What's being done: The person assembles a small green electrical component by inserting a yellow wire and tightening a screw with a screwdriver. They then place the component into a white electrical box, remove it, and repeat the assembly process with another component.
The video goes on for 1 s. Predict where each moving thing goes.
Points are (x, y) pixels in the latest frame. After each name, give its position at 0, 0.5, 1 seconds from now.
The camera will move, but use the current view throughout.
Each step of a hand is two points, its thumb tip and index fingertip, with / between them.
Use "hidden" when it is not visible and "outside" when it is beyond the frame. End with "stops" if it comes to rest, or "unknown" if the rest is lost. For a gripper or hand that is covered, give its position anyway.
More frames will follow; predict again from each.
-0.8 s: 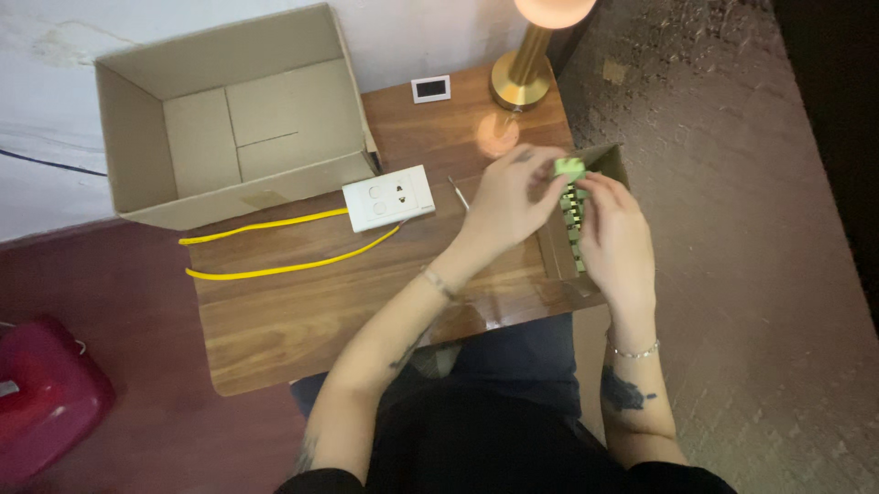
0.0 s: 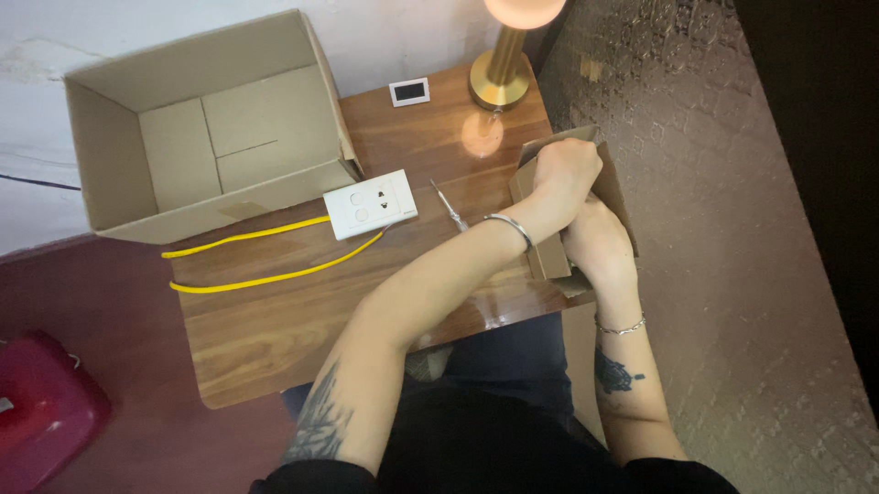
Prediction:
left hand: (581, 145)/(581, 157) (563, 161)/(566, 171) (534, 185)/(533, 194)
right hand: (567, 221)/(561, 213) (567, 219)/(560, 214) (554, 213)/(540, 201)

